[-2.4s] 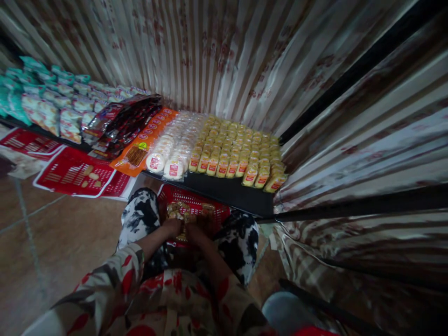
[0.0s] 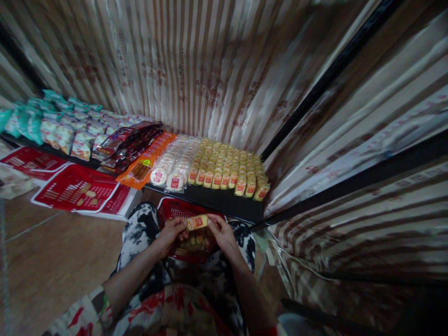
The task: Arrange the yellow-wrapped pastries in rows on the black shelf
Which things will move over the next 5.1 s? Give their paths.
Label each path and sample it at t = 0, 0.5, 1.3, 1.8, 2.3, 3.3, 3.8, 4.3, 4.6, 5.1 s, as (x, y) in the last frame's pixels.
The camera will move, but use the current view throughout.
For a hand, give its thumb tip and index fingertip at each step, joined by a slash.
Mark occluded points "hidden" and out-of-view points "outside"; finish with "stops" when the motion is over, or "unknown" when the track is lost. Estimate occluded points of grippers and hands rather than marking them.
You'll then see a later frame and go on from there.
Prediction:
yellow-wrapped pastry: (197, 222) (203, 222) (230, 188) stops
left hand: (190, 222)/(189, 225) (204, 212)/(202, 217) (231, 187)/(229, 181) (232, 185)/(230, 176) (233, 191)/(238, 185) (188, 229)/(189, 231) unknown
right hand: (209, 221)/(206, 216) (207, 227)/(205, 215) (240, 197)/(237, 189) (244, 201)/(243, 190) (243, 202)/(241, 191) (197, 223)/(192, 224) unknown

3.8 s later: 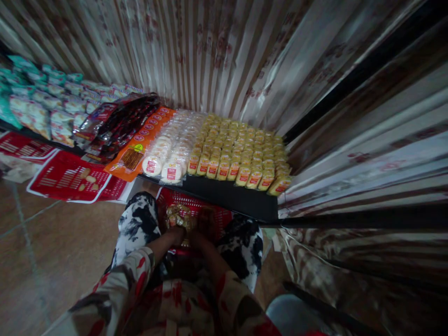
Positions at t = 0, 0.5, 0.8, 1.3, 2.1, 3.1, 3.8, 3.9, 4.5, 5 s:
yellow-wrapped pastry: hidden hidden (192, 219) (199, 219) (210, 214) (234, 179) stops

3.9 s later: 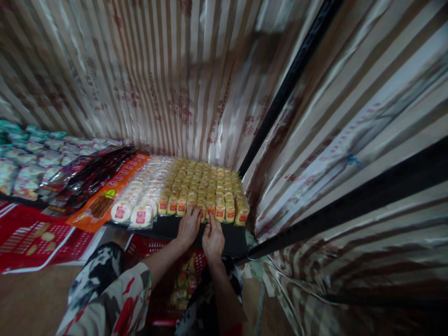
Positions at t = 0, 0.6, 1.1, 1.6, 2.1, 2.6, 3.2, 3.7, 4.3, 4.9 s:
yellow-wrapped pastry: hidden hidden hidden hidden hidden (161, 283) (167, 272) (166, 265) (176, 258) (196, 235)
left hand: (199, 215)/(202, 211) (197, 223)/(203, 212) (162, 276)/(166, 275) (147, 292)/(146, 285) (145, 292)/(149, 287) (150, 299)/(165, 291) (155, 292)/(164, 269) (158, 270)/(161, 264) (170, 262)/(172, 249) (193, 235)/(197, 224)
right hand: (210, 226)/(210, 213) (209, 227)/(207, 215) (182, 250)/(179, 243) (149, 298)/(151, 294) (152, 285)/(152, 286) unknown

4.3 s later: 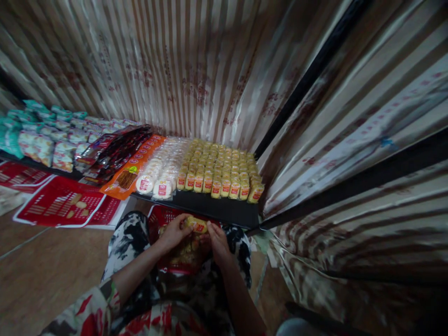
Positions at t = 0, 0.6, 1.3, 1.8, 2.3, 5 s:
yellow-wrapped pastry: (197, 225) (214, 207) (228, 192) stops
left hand: (192, 227)/(193, 218) (213, 207)/(215, 198) (228, 193)/(231, 184) (219, 203)/(229, 191) (222, 208)/(227, 197) (176, 232)/(175, 227)
right hand: (207, 221)/(203, 227) (224, 217)/(225, 208) (232, 206)/(229, 196) (231, 208)/(231, 195) (230, 210)/(228, 194) (183, 235)/(180, 233)

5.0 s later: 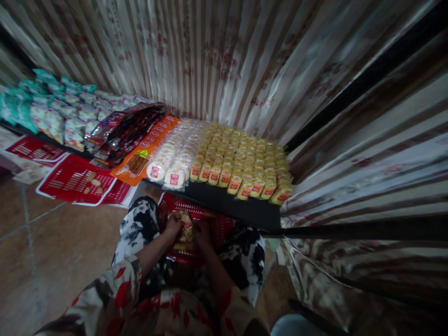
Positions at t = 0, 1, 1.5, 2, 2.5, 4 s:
yellow-wrapped pastry: (186, 221) (210, 220) (248, 206) (271, 196) stops
left hand: (186, 223)/(184, 217) (210, 221)/(211, 213) (251, 210)/(253, 200) (274, 202)/(277, 193) (274, 199)/(277, 186) (153, 227)/(155, 218)
right hand: (193, 226)/(190, 223) (221, 230)/(217, 222) (255, 229)/(255, 214) (265, 223)/(273, 207) (264, 217)/(273, 202) (231, 223)/(228, 212)

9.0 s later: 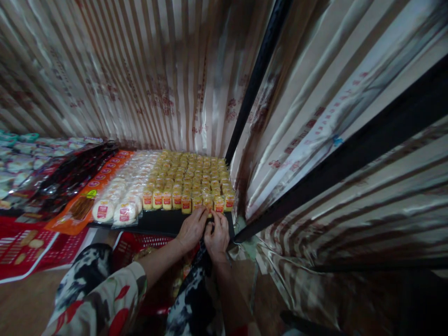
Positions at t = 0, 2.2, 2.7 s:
left hand: (205, 222)/(210, 212) (159, 271)/(163, 268) (153, 269)/(157, 264)

